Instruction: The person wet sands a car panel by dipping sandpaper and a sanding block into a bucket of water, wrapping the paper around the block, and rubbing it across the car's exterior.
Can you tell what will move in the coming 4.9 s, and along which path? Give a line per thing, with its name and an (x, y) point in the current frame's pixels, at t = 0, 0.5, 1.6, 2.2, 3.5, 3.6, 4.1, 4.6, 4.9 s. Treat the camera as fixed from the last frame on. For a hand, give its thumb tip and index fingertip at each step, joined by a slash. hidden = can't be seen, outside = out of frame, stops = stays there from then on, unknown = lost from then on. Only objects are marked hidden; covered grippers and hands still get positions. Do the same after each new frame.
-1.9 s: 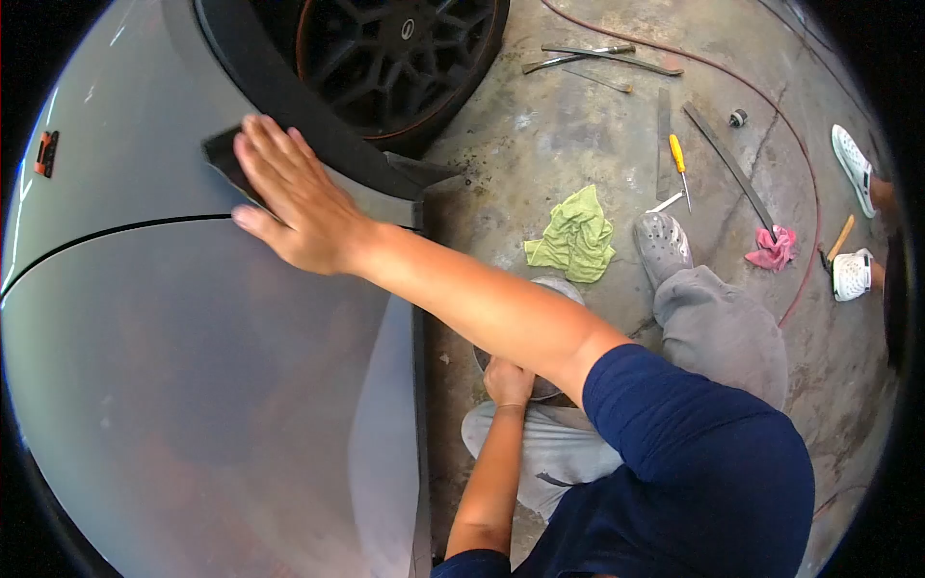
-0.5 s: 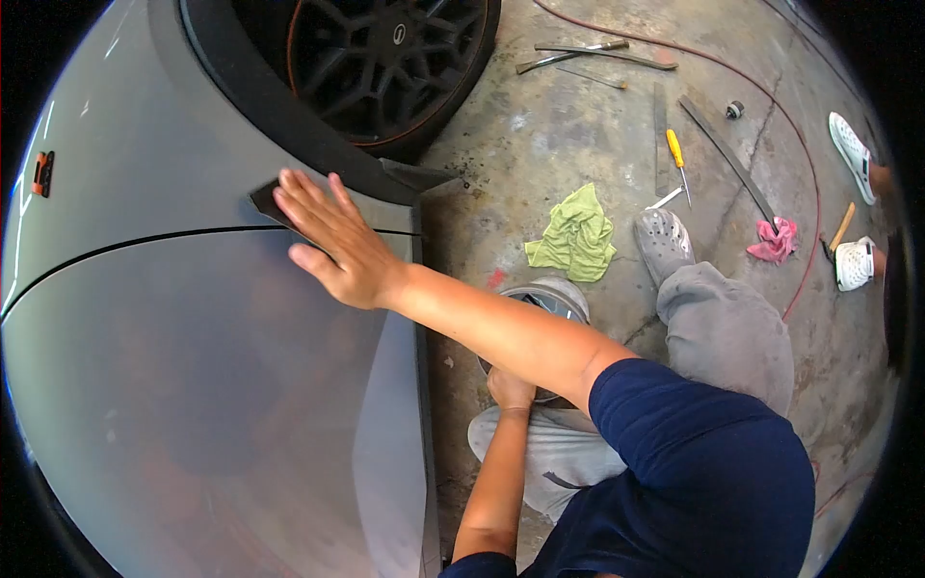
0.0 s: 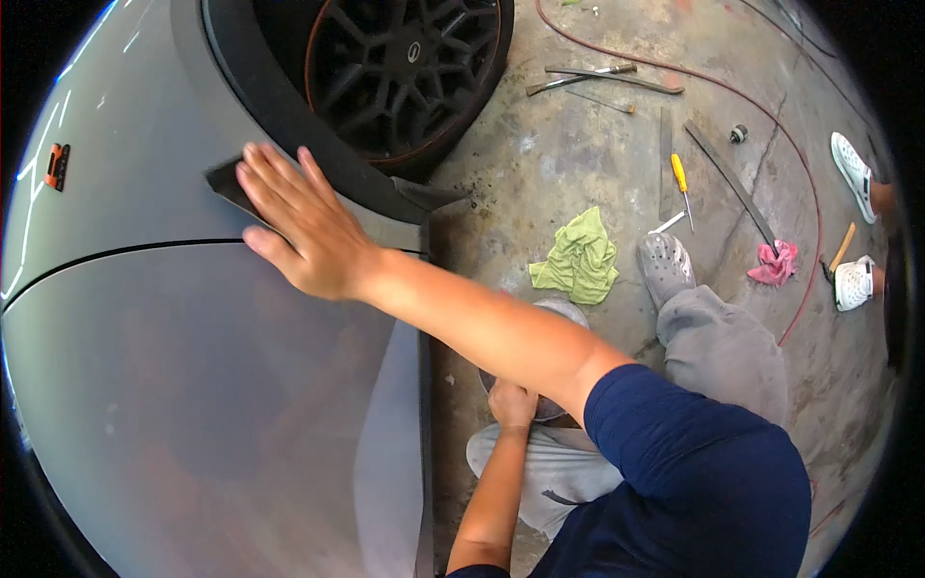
black sandpaper wrapped around a small block: (238, 186) (244, 179) (320, 228) (315, 234) (312, 208) (313, 223) (300, 217) (248, 190) (278, 210)
right hand: (252, 244)/(246, 168) (257, 232)/(251, 159) (327, 274)/(324, 212) (328, 279)/(317, 217) (315, 264)/(316, 198) (318, 271)/(318, 207) (311, 265)/(297, 199) (260, 236)/(248, 171) (287, 253)/(278, 187)

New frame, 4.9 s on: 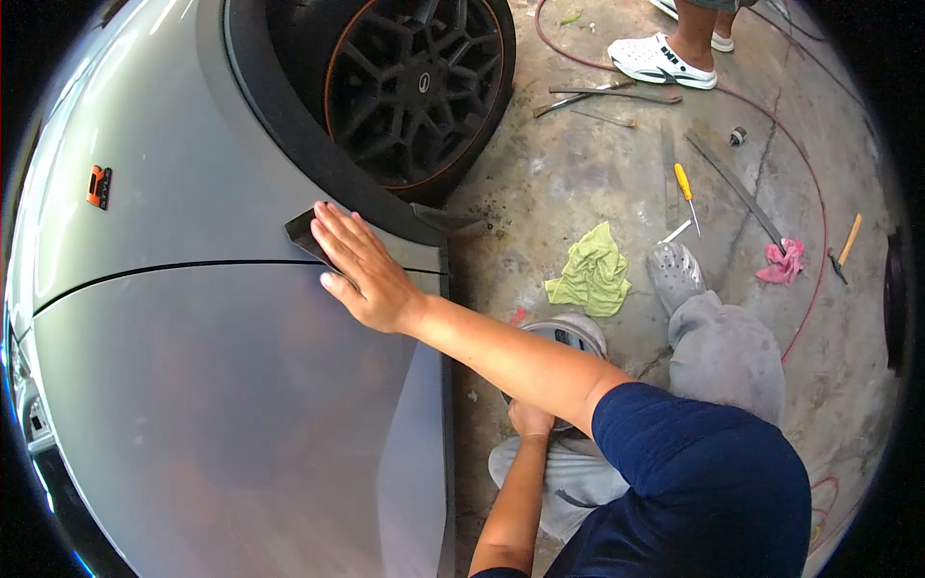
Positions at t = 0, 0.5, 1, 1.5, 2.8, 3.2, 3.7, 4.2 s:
black sandpaper wrapped around a small block: (311, 234) (299, 214) (262, 183) (295, 209) (329, 249) hidden hidden hidden
right hand: (320, 272)/(310, 213) (298, 257)/(302, 203) (255, 227)/(272, 170) (298, 254)/(310, 196) (340, 292)/(336, 236) (503, 352)/(502, 350) (528, 366)/(524, 367) (458, 278)/(444, 243)

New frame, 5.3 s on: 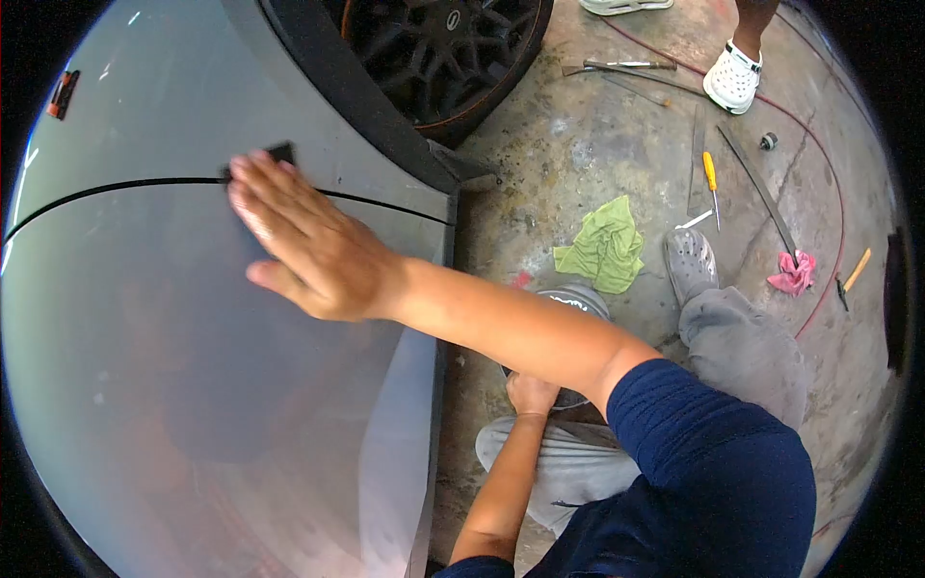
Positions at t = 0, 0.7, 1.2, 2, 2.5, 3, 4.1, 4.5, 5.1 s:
black sandpaper wrapped around a small block: (266, 171) (345, 157) (342, 152) (361, 181) (375, 191) (332, 154) (302, 176) (298, 179) (364, 196)
left hand: (556, 360)/(544, 362) (544, 365)/(532, 356) (548, 363)/(533, 350) (555, 368)/(525, 351) (553, 363)/(526, 349) (556, 364)/(531, 349) (556, 365)/(541, 357) stops
right hand: (256, 273)/(235, 184) (303, 236)/(332, 149) (303, 223)/(334, 138) (331, 250)/(344, 169) (337, 248)/(350, 175) (294, 231)/(309, 150) (315, 259)/(291, 186) (313, 260)/(282, 189) (356, 268)/(350, 199)

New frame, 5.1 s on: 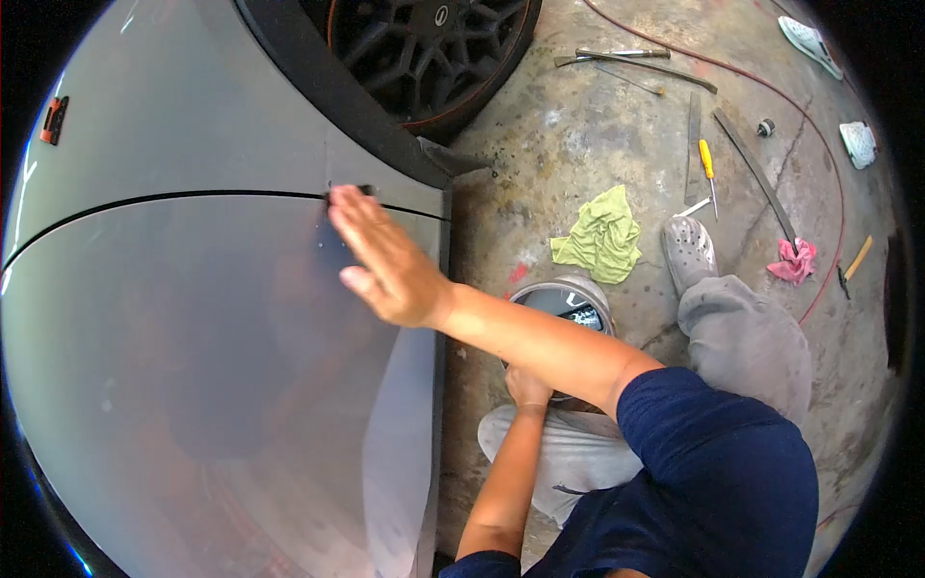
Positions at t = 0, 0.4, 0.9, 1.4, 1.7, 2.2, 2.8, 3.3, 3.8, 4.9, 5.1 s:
black sandpaper wrapped around a small block: (351, 202) (347, 211) (322, 155) (328, 182) (327, 171) (318, 177) (299, 164) (330, 179) (381, 195) (556, 309) (553, 297)
right hand: (347, 273)/(337, 207) (347, 275)/(338, 208) (298, 238)/(314, 154) (299, 253)/(327, 163) (298, 251)/(326, 161) (282, 262)/(293, 168) (273, 256)/(280, 166) (305, 261)/(313, 177) (361, 242)/(373, 177) (566, 317)/(554, 304) (560, 306)/(549, 286)

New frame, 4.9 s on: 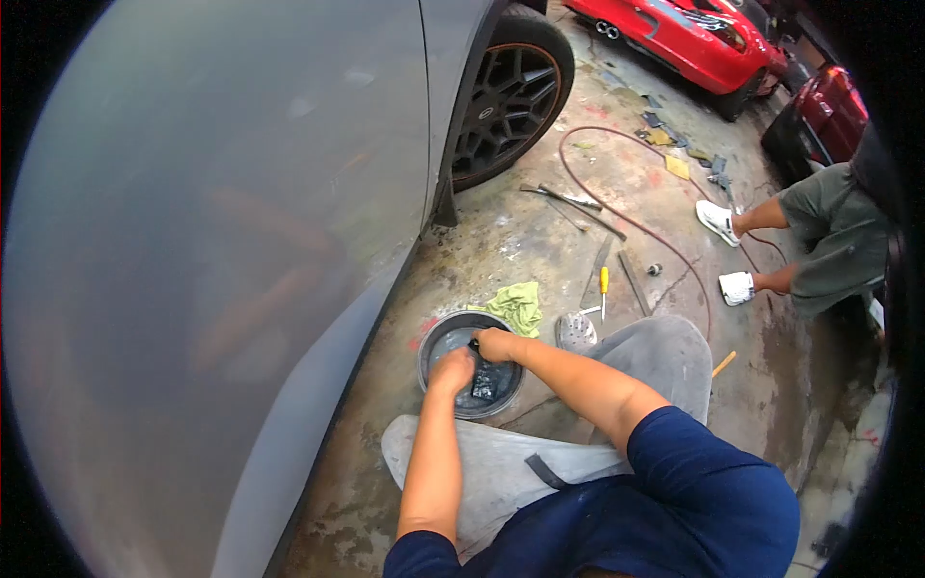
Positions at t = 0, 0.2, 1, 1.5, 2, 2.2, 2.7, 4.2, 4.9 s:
black sandpaper wrapped around a small block: (476, 344) (487, 322) (486, 311) (450, 337) (455, 325) (453, 325) (459, 350) (479, 355) (469, 355)
left hand: (469, 358)/(466, 357) (475, 338)/(471, 340) (481, 324)/(471, 322) (447, 342)/(447, 345) (456, 340)/(441, 334) (456, 342)/(445, 332) (447, 349)/(455, 347) (489, 382)/(480, 380) (467, 364)/(458, 355)
right hand: (484, 351)/(473, 342) (493, 328)/(484, 315) (490, 303)/(486, 299) (455, 334)/(453, 321) (458, 322)/(468, 322) (461, 326)/(462, 319) (478, 352)/(457, 344) (493, 365)/(483, 360) (507, 307)/(499, 278)

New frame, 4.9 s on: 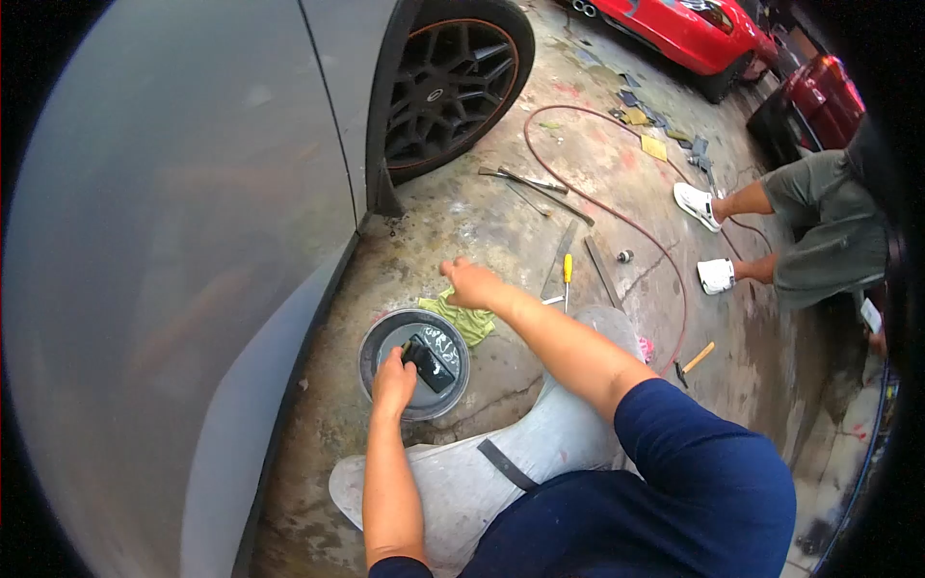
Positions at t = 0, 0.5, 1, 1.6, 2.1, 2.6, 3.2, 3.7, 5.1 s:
black sandpaper wrapped around a small block: (410, 354) (318, 384) (351, 401) (403, 387) (441, 375) (408, 357) hidden hidden (381, 106)
long black rectangular sanding block: (432, 368) (432, 368) (432, 368) (432, 368) (432, 368) (432, 368) (417, 343) (406, 323) (407, 335)
left hand: (407, 363)/(400, 353) (337, 388)/(308, 370) (355, 417)/(345, 399) (422, 385)/(417, 382) (443, 382)/(435, 379) (416, 352)/(403, 353) (456, 361)/(449, 368) (436, 347)/(431, 347) (437, 343)/(431, 346)
right hand: (451, 301)/(444, 271) (517, 244)/(497, 206) (527, 265)/(502, 244) (438, 337)/(427, 313) (434, 314)/(426, 305) (405, 337)/(406, 327) (436, 357)/(435, 355) (442, 344)/(444, 343) (366, 99)/(372, 109)

